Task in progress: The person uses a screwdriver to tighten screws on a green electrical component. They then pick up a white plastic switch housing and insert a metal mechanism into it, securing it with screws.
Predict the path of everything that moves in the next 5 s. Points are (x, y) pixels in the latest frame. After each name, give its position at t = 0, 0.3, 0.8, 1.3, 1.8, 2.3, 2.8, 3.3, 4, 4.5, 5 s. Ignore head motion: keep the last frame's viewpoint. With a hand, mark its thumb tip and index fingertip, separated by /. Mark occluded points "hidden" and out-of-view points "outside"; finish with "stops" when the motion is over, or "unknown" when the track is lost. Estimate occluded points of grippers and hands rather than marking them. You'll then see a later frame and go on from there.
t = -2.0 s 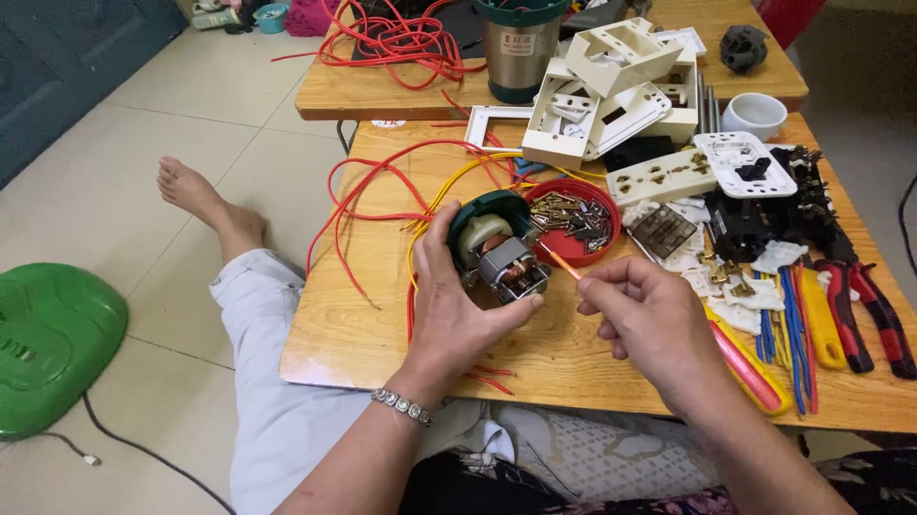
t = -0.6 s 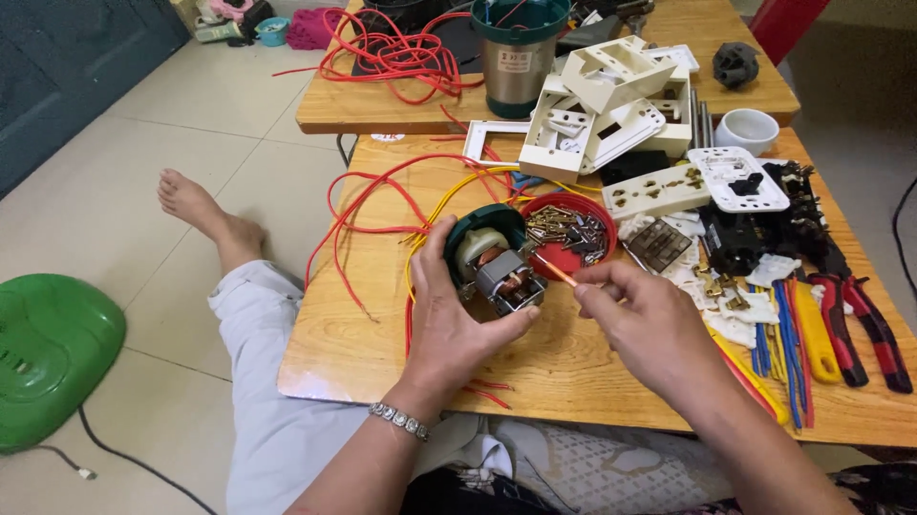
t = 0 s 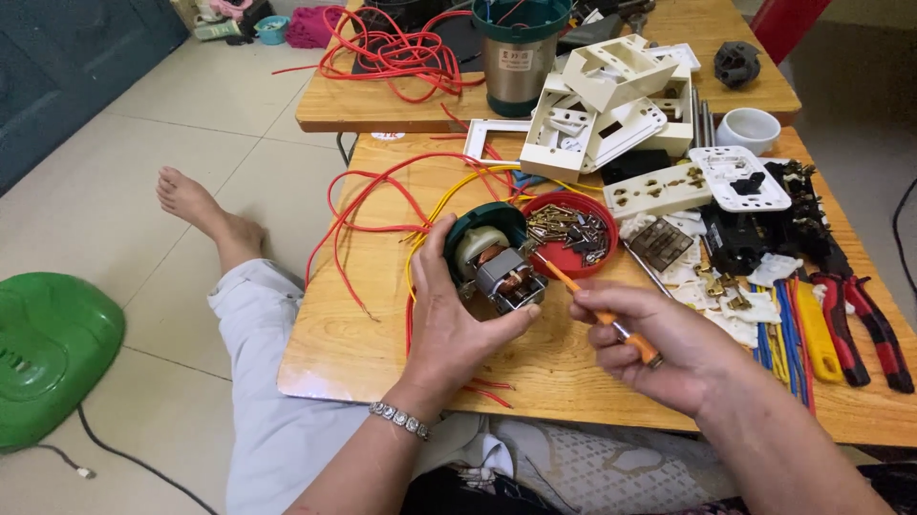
slim orange screwdriver: (596, 308) (593, 292) (585, 289) (593, 301) (589, 296) (595, 304) (592, 305) (585, 306) (565, 294) (555, 305) (558, 291)
left hand: (529, 314)/(448, 216) (529, 317)/(448, 216) (529, 312)/(447, 213) (532, 315)/(450, 216) (528, 312)/(448, 215) (531, 316)/(452, 218) (528, 313)/(448, 214) (522, 309)/(442, 214) (532, 316)/(449, 210) (531, 321)/(468, 201) (546, 305)/(449, 201)
right hand: (590, 296)/(577, 297) (583, 303)/(580, 288) (590, 288)/(572, 291) (588, 298)/(579, 298) (585, 290)/(574, 294) (568, 310)/(566, 287) (583, 285)/(553, 288) (581, 280)/(553, 284) (546, 298)/(533, 280) (536, 314)/(517, 291) (549, 300)/(551, 291)

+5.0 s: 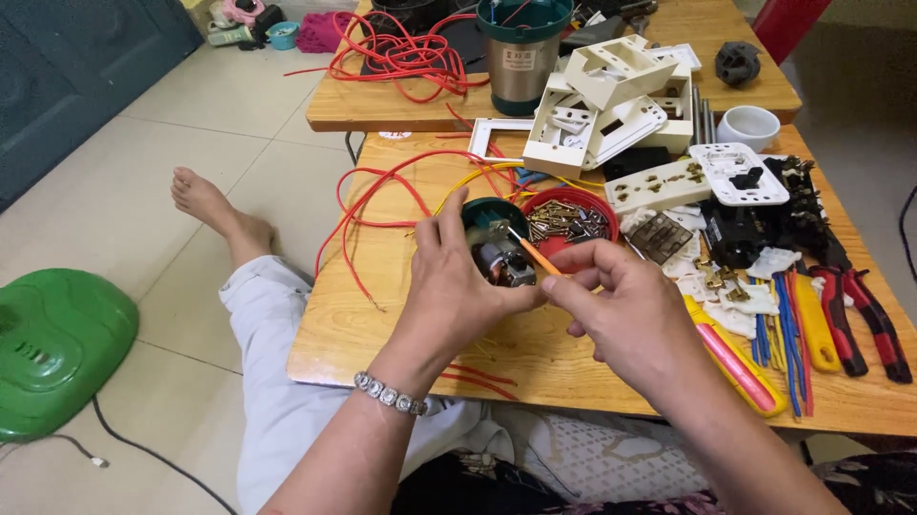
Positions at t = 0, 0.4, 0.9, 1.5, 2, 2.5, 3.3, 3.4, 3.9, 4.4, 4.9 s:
electric motor with green round base: (493, 248) (494, 235) (496, 231) (502, 236) (507, 242) (508, 245) (510, 249) stops
slim orange screwdriver: (560, 279) (557, 276) (572, 282) (575, 283) (571, 286) (569, 293) (574, 308) stops
left hand: (549, 293)/(454, 193) (547, 280)/(453, 180) (538, 280)/(471, 186) (555, 289)/(471, 174) (556, 291)/(483, 187) (553, 295)/(486, 189) (551, 296)/(491, 193) (551, 302)/(494, 193) (555, 299)/(495, 193) (556, 305)/(499, 195) (565, 312)/(496, 197)
right hand: (551, 287)/(554, 279) (558, 279)/(549, 280) (560, 293)/(553, 278) (569, 293)/(565, 268) (568, 299)/(562, 282) (567, 301)/(561, 297) (578, 294)/(550, 293) (581, 297)/(565, 304) (585, 288)/(562, 286) (573, 299)/(560, 290) (575, 287)/(565, 307)

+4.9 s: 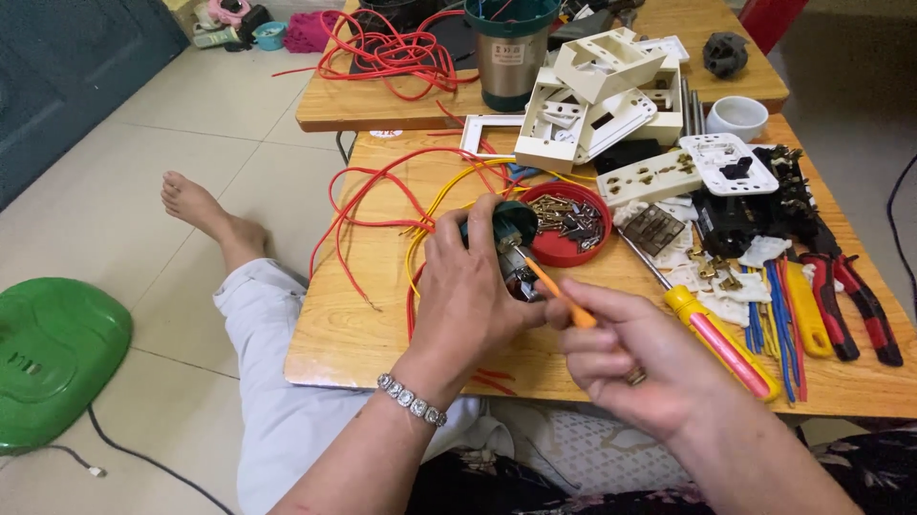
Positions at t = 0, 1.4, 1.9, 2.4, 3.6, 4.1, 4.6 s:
slim orange screwdriver: (573, 309) (561, 302) (576, 306) (573, 301) (565, 306) (565, 296) (561, 295)
left hand: (562, 309)/(490, 195) (553, 298)/(489, 197) (566, 312)/(493, 193) (543, 303)/(493, 194) stops
right hand: (571, 284)/(562, 304) (562, 297)/(543, 285) (581, 285)/(566, 288) (565, 312)/(552, 277) (558, 312)/(540, 280) (557, 309)/(541, 270) (546, 311)/(536, 267)

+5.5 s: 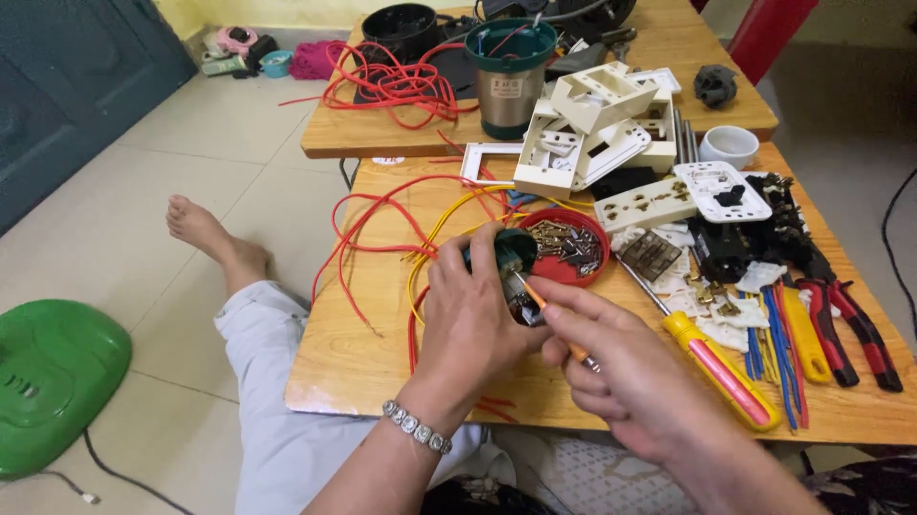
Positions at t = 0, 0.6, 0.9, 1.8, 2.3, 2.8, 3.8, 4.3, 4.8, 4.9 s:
electric motor with green round base: (510, 276) (508, 278) (499, 281) (514, 270) (553, 290) (541, 289) stops
slim orange screwdriver: (562, 330) (549, 323) (559, 340) (561, 356) (606, 350) (584, 302) (603, 329) stops
left hand: (549, 324)/(492, 222) (530, 339)/(499, 226) (544, 333)/(483, 226) (565, 319)/(458, 221) (592, 361)/(509, 241) (569, 356)/(536, 235) (572, 346)/(513, 228) stops
right hand: (556, 313)/(533, 286) (540, 320)/(527, 292) (549, 309)/(533, 291) (570, 281)/(537, 326) (574, 297)/(559, 290) (536, 331)/(573, 247) (599, 336)/(587, 323) (601, 346)/(589, 330) stops

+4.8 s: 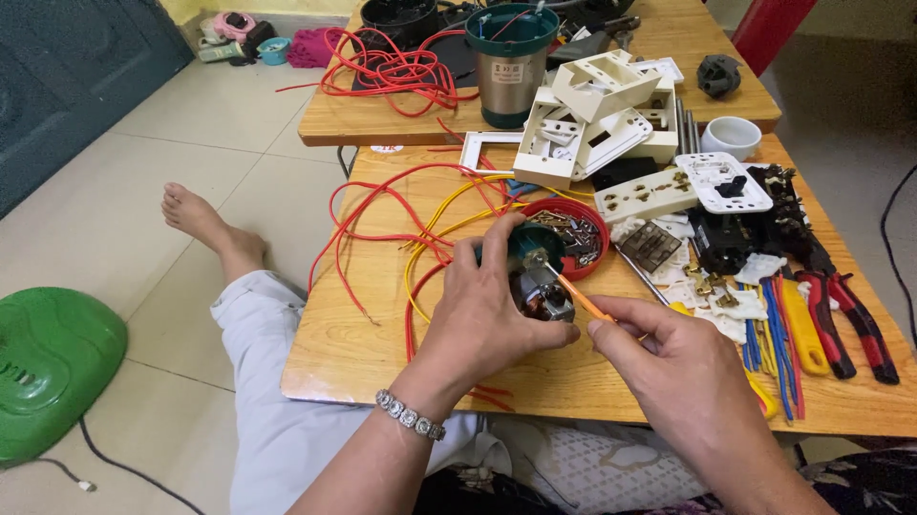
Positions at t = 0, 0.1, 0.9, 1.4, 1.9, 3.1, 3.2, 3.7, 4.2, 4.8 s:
slim orange screwdriver: (606, 322) (606, 323) (612, 337) (612, 337) (616, 342) (614, 344) (615, 343) (612, 336) (624, 323) (615, 342)
right hand: (600, 335)/(592, 317) (601, 336)/(590, 318) (617, 312)/(587, 303) (598, 314)/(580, 308) (612, 309)/(603, 316) (608, 317)/(592, 328) (610, 313)/(591, 326) (612, 318)/(598, 314) (615, 333)/(612, 317) (620, 320)/(594, 305)

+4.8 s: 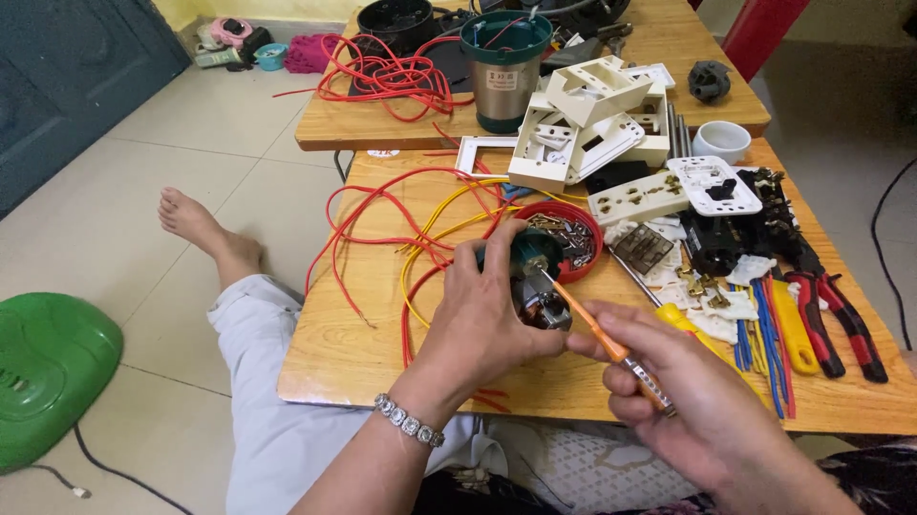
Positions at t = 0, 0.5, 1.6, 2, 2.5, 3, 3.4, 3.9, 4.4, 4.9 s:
slim orange screwdriver: (608, 342) (610, 330) (604, 346) (604, 338) (591, 330) (594, 329) (595, 326) (601, 346) stops
right hand: (613, 320)/(587, 306) (595, 340)/(586, 312) (602, 318)/(576, 313) (604, 314)/(576, 315) (587, 341)/(566, 310) (585, 340)/(579, 319) (589, 333)/(580, 316) (607, 325)/(586, 336) (586, 344)/(582, 322) (602, 326)/(572, 325)

